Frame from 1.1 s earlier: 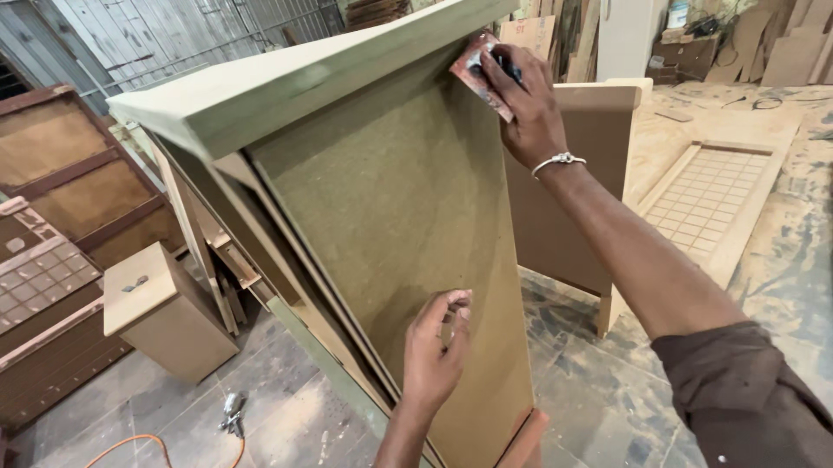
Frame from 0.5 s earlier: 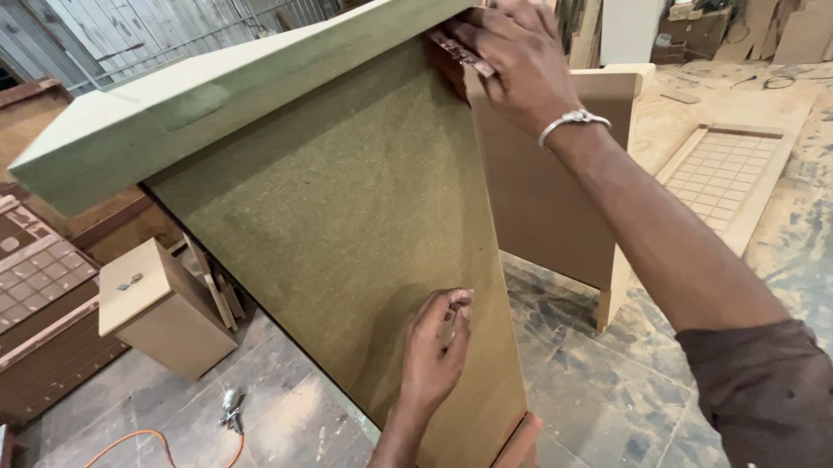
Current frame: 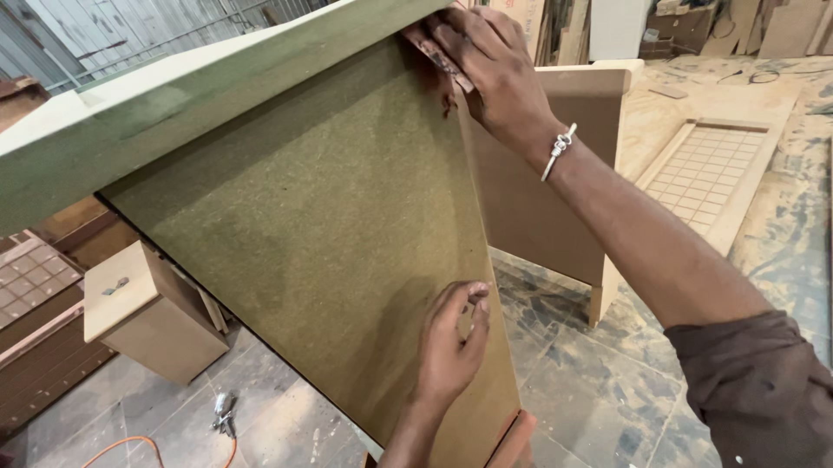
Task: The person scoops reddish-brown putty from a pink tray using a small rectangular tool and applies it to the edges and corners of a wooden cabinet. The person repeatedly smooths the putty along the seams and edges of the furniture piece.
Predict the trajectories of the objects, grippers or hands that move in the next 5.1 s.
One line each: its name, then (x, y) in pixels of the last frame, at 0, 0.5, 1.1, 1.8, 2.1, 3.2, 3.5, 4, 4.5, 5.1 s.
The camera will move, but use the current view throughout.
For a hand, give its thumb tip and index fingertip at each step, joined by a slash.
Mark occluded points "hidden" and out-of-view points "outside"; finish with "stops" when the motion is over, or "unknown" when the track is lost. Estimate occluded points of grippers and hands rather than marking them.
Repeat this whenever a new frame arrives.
small rectangular putty scraper: (440, 60) (471, 38) (442, 59) (476, 104) (470, 79) (485, 132) (496, 218) (498, 207) (509, 233) (524, 281)
left hand: (482, 306)/(483, 287) (494, 225)/(496, 209) (497, 237)/(501, 217) (484, 246)/(487, 230) (481, 261)/(484, 243) (480, 317)/(484, 297) (479, 325)/(481, 310) (484, 339)/(487, 322) (481, 350)/(486, 335) (490, 356)/(496, 339)
right hand: (456, 69)/(442, 27) (509, 61)/(486, 14) (466, 60)/(451, 20) (500, 134)/(488, 79) (481, 93)/(468, 72) (491, 132)/(478, 107) (511, 230)/(491, 200) (519, 232)/(502, 200) (522, 252)/(514, 223) (527, 286)/(534, 278)

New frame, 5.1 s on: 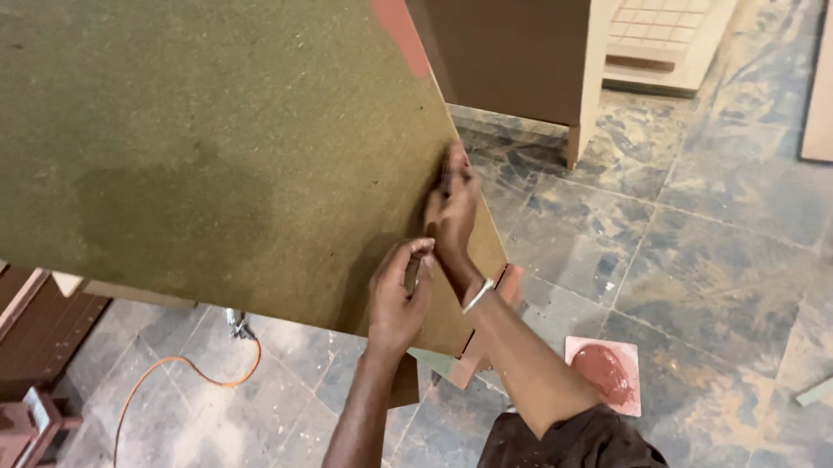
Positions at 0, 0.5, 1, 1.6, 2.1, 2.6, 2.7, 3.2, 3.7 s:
small rectangular putty scraper: (449, 169) (467, 184) (464, 165) (478, 174) (494, 160) (492, 238) (495, 256) (528, 216) (542, 268)
left hand: (426, 260)/(427, 241) (424, 264)/(428, 246) (421, 266)/(424, 248) (409, 271)/(414, 254) (436, 283)/(441, 265) (495, 296)/(497, 278) (496, 296)/(499, 281) (506, 310)/(512, 297) (516, 317)/(521, 306)
right hand: (452, 173)/(458, 163) (473, 166)/(463, 178) (459, 153)/(462, 136) (472, 155)/(463, 167) (500, 144)/(493, 141) (490, 256)/(492, 244) (506, 272)/(507, 257) (529, 199)/(519, 203) (542, 283)/(544, 261)

